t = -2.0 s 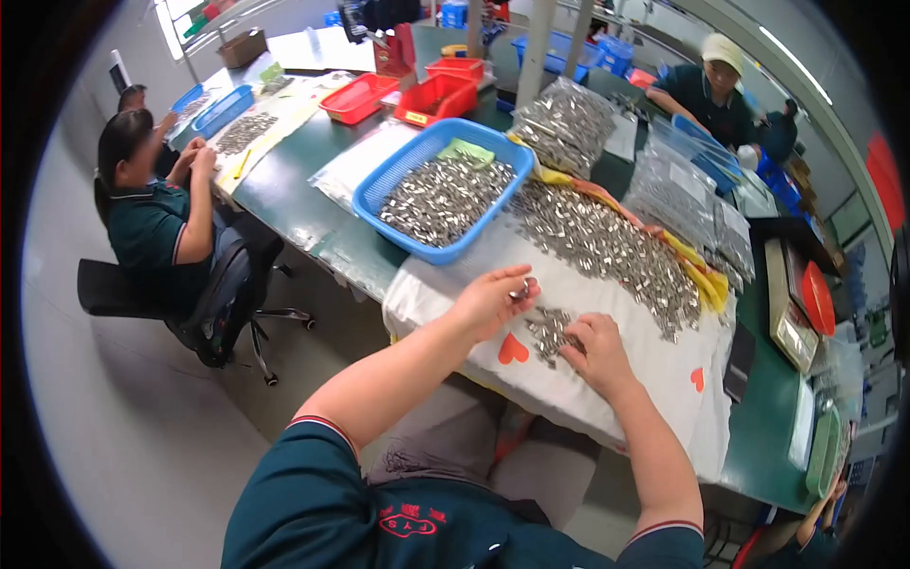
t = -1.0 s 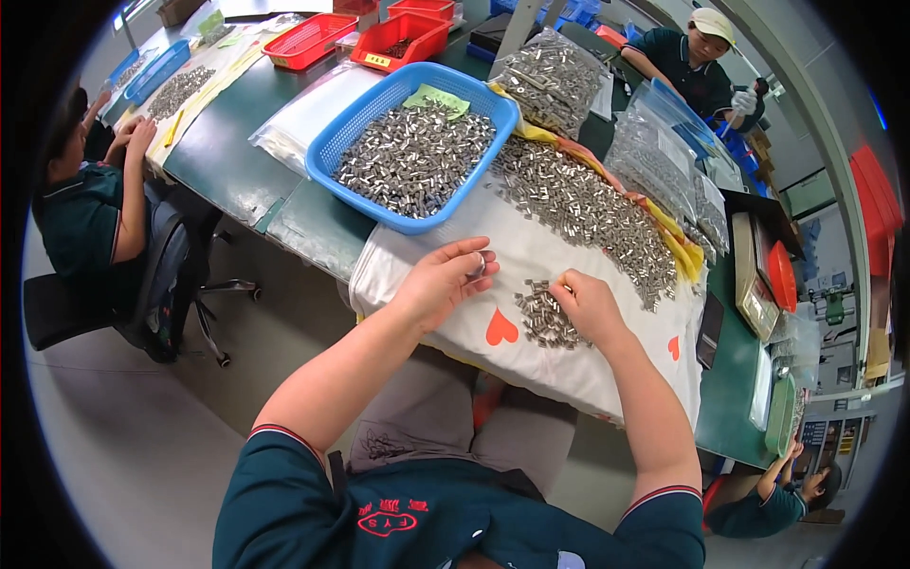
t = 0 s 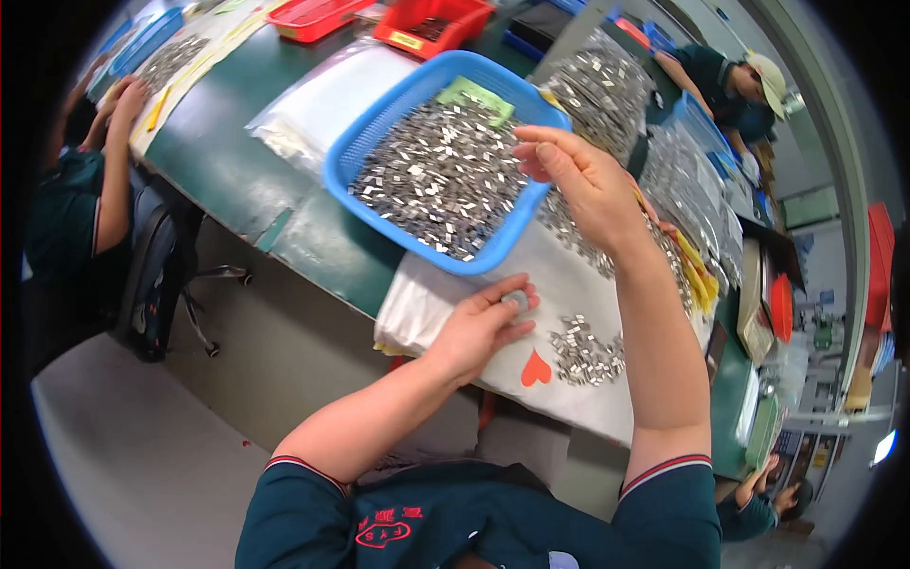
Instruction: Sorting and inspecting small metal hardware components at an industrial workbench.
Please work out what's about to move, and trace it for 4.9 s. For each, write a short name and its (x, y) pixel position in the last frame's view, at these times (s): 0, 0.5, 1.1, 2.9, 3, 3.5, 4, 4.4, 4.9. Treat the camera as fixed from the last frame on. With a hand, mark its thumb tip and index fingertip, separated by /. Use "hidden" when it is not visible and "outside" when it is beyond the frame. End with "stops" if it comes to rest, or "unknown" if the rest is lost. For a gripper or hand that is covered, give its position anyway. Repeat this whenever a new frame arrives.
round metal ring gauge: (516, 302) (503, 300) (492, 291) (515, 304) (515, 305) (512, 295) (508, 302) (516, 309) (518, 295)
left hand: (515, 302)/(525, 280) (493, 295)/(500, 272) (486, 282)/(490, 259) (520, 289)/(521, 267) (521, 290)/(522, 268) (510, 285)/(514, 264) (503, 297)/(512, 277) (505, 306)/(517, 285) (513, 294)/(528, 277)
right hand: (542, 145)/(520, 133) (535, 357)/(544, 330) (536, 360)/(546, 347) (568, 355)/(577, 348) (569, 354)/(577, 348) (570, 330)/(581, 333) (528, 204)/(541, 210) (423, 179)/(425, 168) (589, 316)/(585, 305)

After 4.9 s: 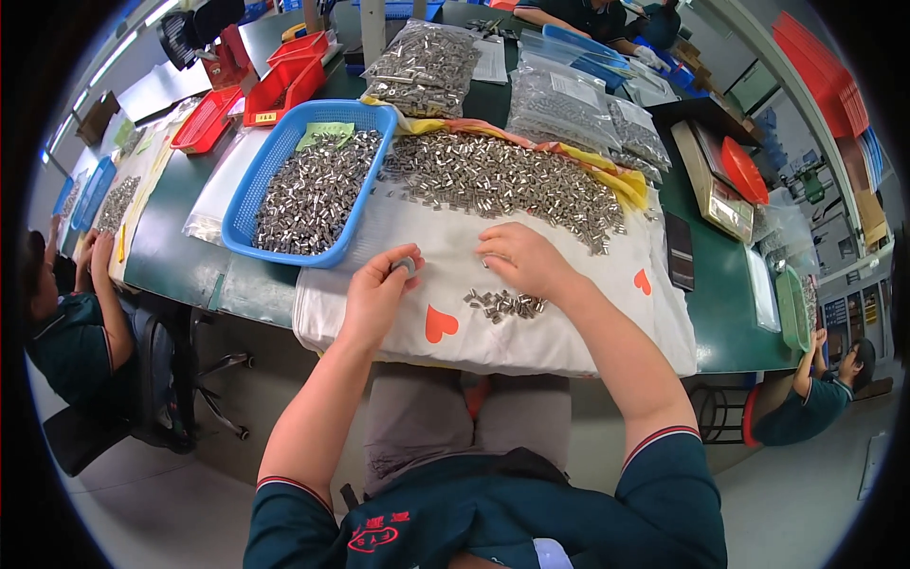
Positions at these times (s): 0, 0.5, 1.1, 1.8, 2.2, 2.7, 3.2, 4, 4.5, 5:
handful of small metal sleeves: (505, 304) (502, 292) (488, 296) (492, 299) (495, 301) (502, 302) (502, 302) (518, 302) (501, 300) (521, 307)
left hand: (403, 268)/(413, 249) (408, 274)/(427, 259) (447, 308)/(460, 295) (472, 308)/(482, 297) (474, 311)/(483, 300) (467, 309)/(475, 293) (467, 316)/(471, 301) (485, 397)/(499, 391) (524, 380)/(537, 381) (527, 371)/(537, 374)
right hand: (490, 259)/(484, 252) (531, 276)/(528, 261) (504, 308)/(505, 272) (506, 302)/(512, 291) (505, 295)/(515, 290) (502, 270)/(514, 269) (301, 152)/(318, 152) (567, 292)/(566, 275) (524, 300)/(522, 279) (559, 309)/(560, 293)

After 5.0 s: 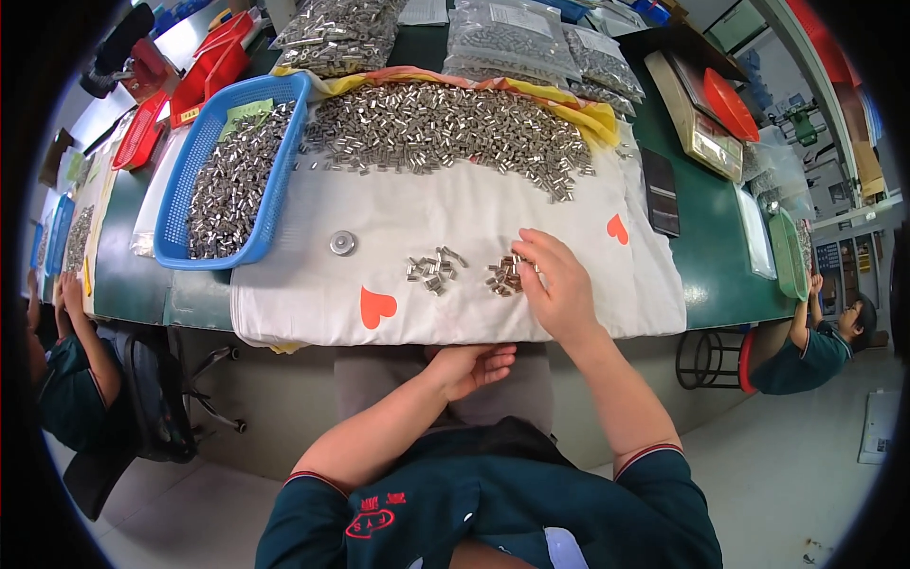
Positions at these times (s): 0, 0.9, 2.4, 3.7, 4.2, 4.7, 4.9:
handful of small metal sleeves: (469, 272) (434, 268) (446, 358) (455, 363) (462, 344) (457, 368) (427, 385)
left hand: (494, 336)/(506, 339) (512, 316)/(543, 321) (459, 330)/(481, 329) (469, 314)/(493, 321) (465, 310)/(494, 316) (454, 337)/(471, 340) (426, 337)/(443, 338)
right hand: (517, 270)/(516, 250) (498, 331)/(499, 321) (418, 279)/(418, 254) (449, 318)/(448, 307) (463, 378)/(458, 369) (493, 364)/(490, 357) (545, 319)/(545, 310)

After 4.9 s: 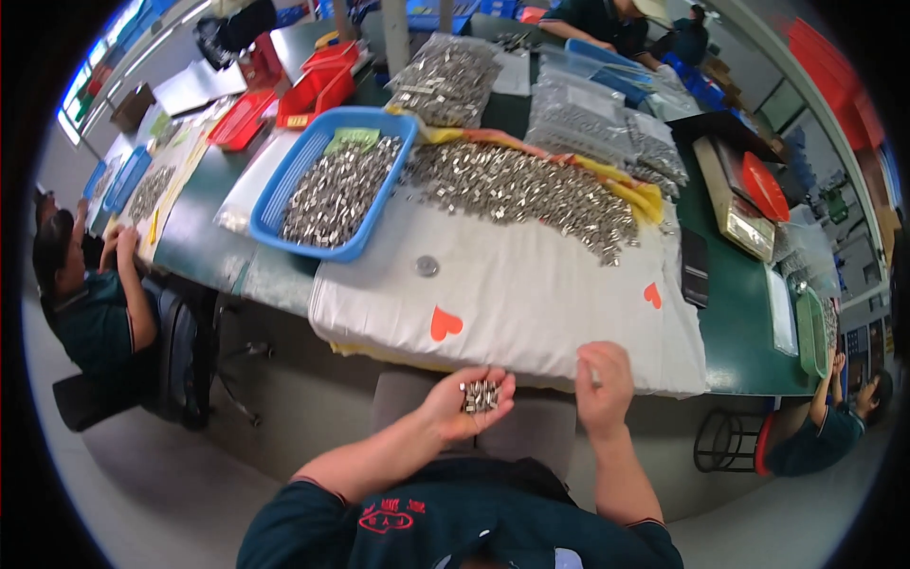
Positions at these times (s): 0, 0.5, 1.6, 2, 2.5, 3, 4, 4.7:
green paper note: (354, 139) (354, 139) (354, 139) (371, 149) (377, 137) (345, 129) (497, 224) (476, 226)
handful of small metal sleeves: (479, 397) (326, 173) hidden hidden hidden hidden hidden hidden
left hand: (480, 365)/(495, 367) (324, 145)/(337, 144) (345, 136)/(337, 137) (344, 155)/(339, 154) (345, 147)/(343, 151) (322, 139)/(321, 135) (359, 223)/(383, 200) (360, 161)/(367, 141)
right hand: (585, 362)/(586, 353) (617, 336)/(616, 329) (605, 342)/(605, 336) (602, 343)/(602, 337) (612, 326)/(611, 319) (446, 210)/(440, 189) (510, 226)/(507, 223) (494, 228)/(492, 222)

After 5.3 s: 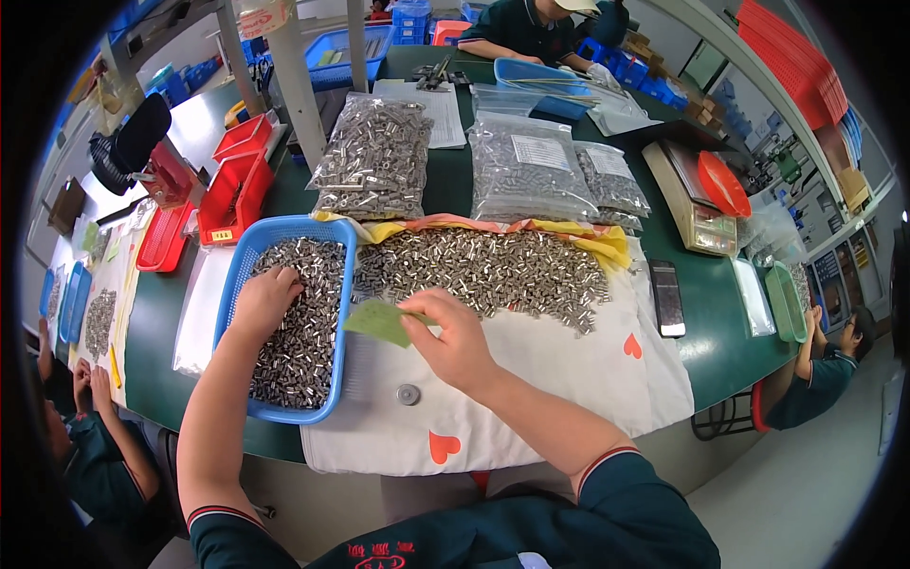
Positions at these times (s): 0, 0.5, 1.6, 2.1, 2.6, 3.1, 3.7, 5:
green paper note: (380, 321) (273, 251) (311, 250) (292, 258) stops
left hand: (300, 286)/(293, 280) (291, 280)/(288, 281) (283, 251)/(290, 246) (285, 314)/(269, 287) (278, 302)/(271, 295) (286, 272)/(276, 242) (407, 383)/(407, 361) (411, 388)/(413, 371)
right hand: (405, 319)/(402, 305) (287, 249)/(287, 239) (312, 251)/(307, 232) (330, 262)/(315, 239) (558, 348)/(551, 336) (608, 384)/(604, 373) (593, 400)/(589, 393) (512, 298)/(508, 291)

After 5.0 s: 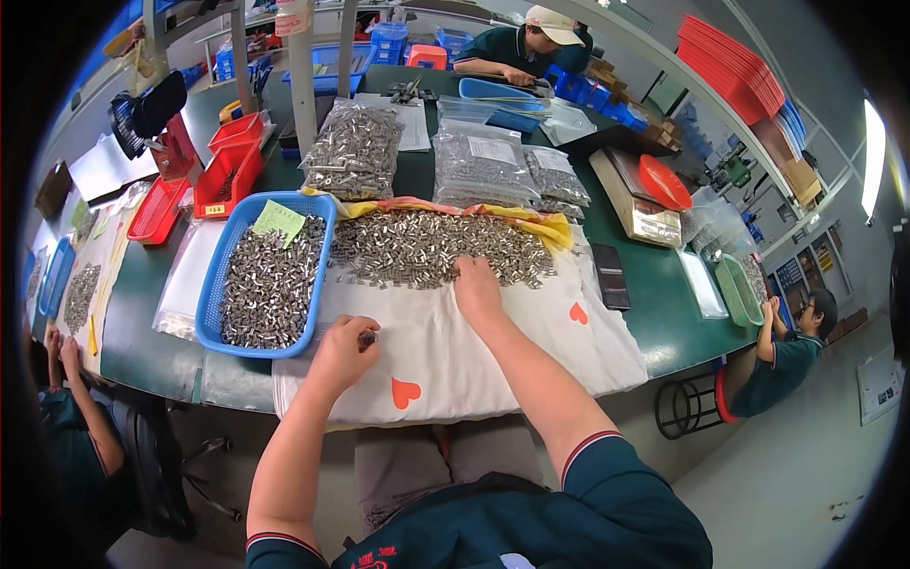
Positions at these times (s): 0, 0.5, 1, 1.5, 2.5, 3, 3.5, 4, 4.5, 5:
round metal ring gauge: (367, 337) (403, 342) (412, 339) (439, 296) (441, 298) (458, 328) (449, 311) (448, 305) (455, 315) (445, 304)
small metal sleeve: hidden hidden (460, 284) (445, 295) (447, 299) (443, 329) (440, 360) stops
left hand: (373, 346)/(375, 331) (405, 350)/(411, 338) (413, 345)/(419, 332) (434, 305)/(439, 285) (439, 306)/(445, 290) (455, 346)/(462, 324) (450, 324)/(454, 305) (447, 318)/(448, 298) (455, 328)/(458, 308) (446, 316)/(449, 295)
right hand: (465, 274)/(461, 269) (452, 301)/(448, 300) (465, 289)/(461, 286) (454, 297)/(450, 289) (461, 296)/(458, 293) (461, 297)/(464, 295) (464, 295)/(462, 290) (456, 310)/(455, 304) (465, 291)/(465, 287) (463, 290)/(464, 287)

